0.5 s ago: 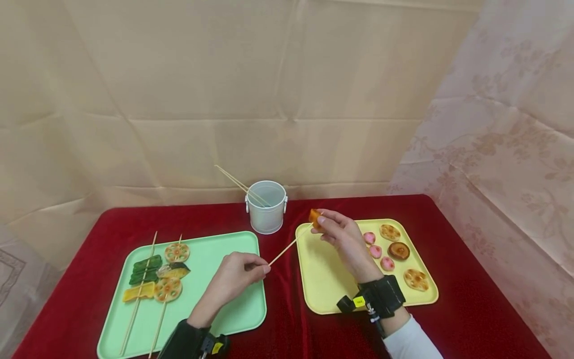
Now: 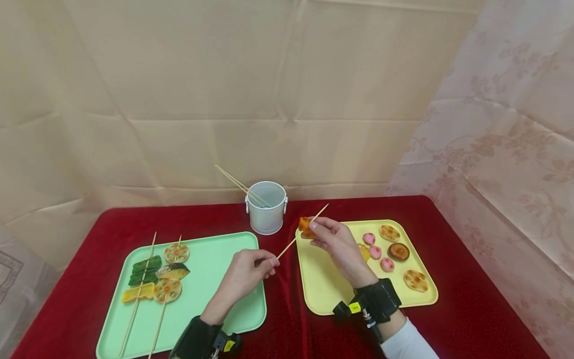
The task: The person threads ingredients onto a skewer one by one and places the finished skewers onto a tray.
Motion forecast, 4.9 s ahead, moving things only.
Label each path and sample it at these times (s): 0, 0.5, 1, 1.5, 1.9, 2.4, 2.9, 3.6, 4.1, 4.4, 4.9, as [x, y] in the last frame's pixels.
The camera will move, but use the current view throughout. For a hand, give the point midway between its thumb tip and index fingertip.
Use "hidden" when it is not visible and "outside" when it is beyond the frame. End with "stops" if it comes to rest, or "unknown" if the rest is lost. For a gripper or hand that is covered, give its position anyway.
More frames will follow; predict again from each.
orange-brown food chunk: [307, 227] [292, 240] [285, 249] [281, 253] [279, 252] [277, 253] [278, 254] [277, 254] [280, 260] [283, 264] [284, 264]
lotus root slice: [344, 242] [344, 242] [344, 242] [344, 242] [344, 242] [344, 242] [342, 238] [338, 222] [337, 215] stops
right hand: [310, 223] [294, 237] [286, 246] [290, 243] [330, 226] [340, 235] [343, 244] [335, 219] [340, 212] stops

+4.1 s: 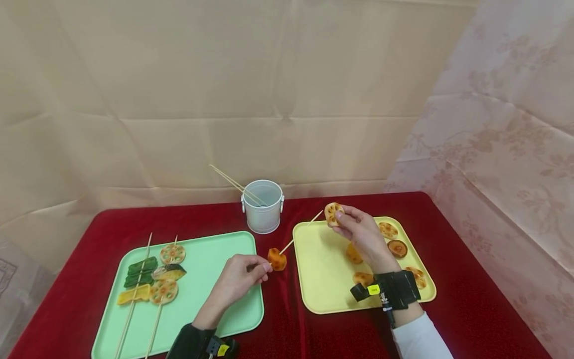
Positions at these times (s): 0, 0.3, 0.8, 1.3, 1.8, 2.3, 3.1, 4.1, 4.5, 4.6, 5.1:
lotus root slice: [334, 214] [335, 212] [334, 212] [328, 214] [320, 217] [307, 227] [294, 239] [291, 244] [291, 245] [292, 245] [284, 246]
right hand: [337, 211] [339, 208] [339, 207] [334, 208] [329, 214] [318, 223] [303, 236] [299, 240] [300, 239] [303, 237] [334, 233]

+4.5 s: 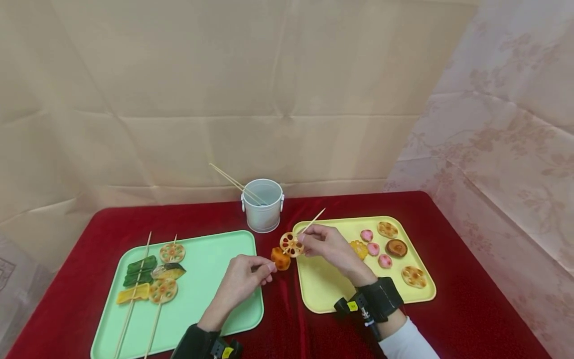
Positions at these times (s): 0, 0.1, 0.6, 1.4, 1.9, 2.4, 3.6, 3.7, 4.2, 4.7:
bamboo skewer: [290, 245] [290, 245] [283, 247] [277, 247] [279, 246] [279, 248] stops
orange-brown food chunk: [281, 259] [281, 259] [273, 259] stops
lotus root slice: [291, 244] [293, 244] [285, 245] [280, 245] [281, 244] [281, 246] stops
yellow corn piece: [358, 249] [358, 249] [358, 249] [352, 249] [335, 229] [324, 224] [321, 211] [321, 210] [316, 211] [303, 222]
left hand: [275, 269] [276, 269] [269, 269] [264, 269] stops
right hand: [300, 239] [303, 237] [334, 233] [349, 247] [337, 225] [326, 213] [325, 206] [325, 205] [321, 206] [309, 219]

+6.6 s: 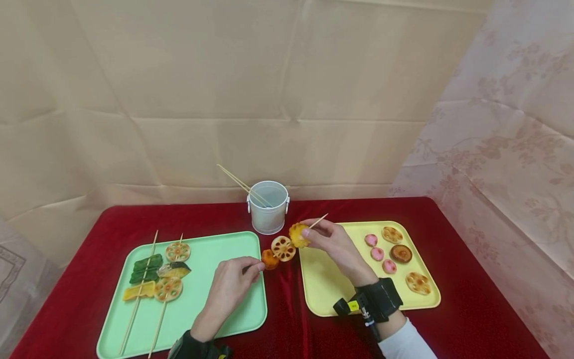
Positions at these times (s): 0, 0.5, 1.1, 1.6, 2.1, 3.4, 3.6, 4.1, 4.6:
small golden grilled piece: hidden hidden [368, 284] [368, 284] [368, 284] [341, 227] [336, 220] [328, 215] [323, 215]
right hand: [303, 228] [309, 227] [345, 246] [361, 277] [366, 284] [343, 225] [339, 218] [332, 212] [327, 212]

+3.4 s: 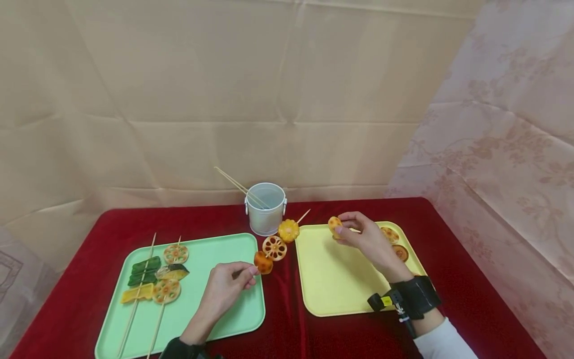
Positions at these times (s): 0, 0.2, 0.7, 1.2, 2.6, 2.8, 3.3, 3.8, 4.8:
bamboo skewer: [274, 248] [274, 249] [277, 254] [279, 256] [280, 257] [279, 257] [271, 258] [258, 260] [197, 285]
orange-brown food chunk: [263, 262] [262, 263] [266, 268] [266, 270] [268, 270] [267, 269] [258, 269] [245, 272] [190, 299]
lotus root slice: [274, 248] [274, 249] [277, 254] [278, 256] [279, 257] [279, 257] [271, 258] [257, 260] [197, 283]
yellow corn piece: [288, 230] [288, 231] [292, 237] [293, 239] [296, 240] [295, 240] [285, 242] [272, 242] [206, 260]
small golden grilled piece: [335, 226] [330, 220] [322, 215] [317, 215] [304, 227] [304, 227] [297, 230] [284, 230] [214, 247]
left hand: [258, 271] [258, 272] [260, 277] [260, 278] [263, 279] [264, 281] [252, 280] [240, 283] [187, 313]
right hand: [338, 225] [334, 218] [327, 212] [322, 213] [311, 225] [311, 225] [304, 228] [293, 229] [296, 229]

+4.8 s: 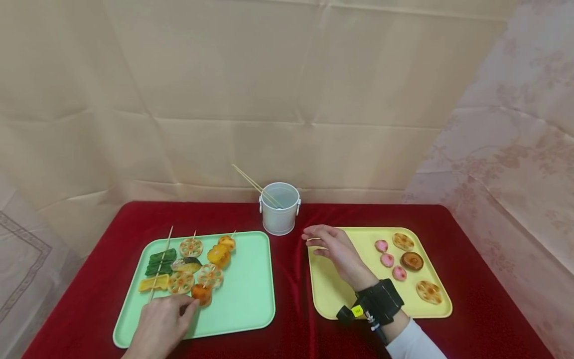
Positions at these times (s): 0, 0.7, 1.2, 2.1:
left hand: [198, 306] [195, 310] [202, 275] unknown

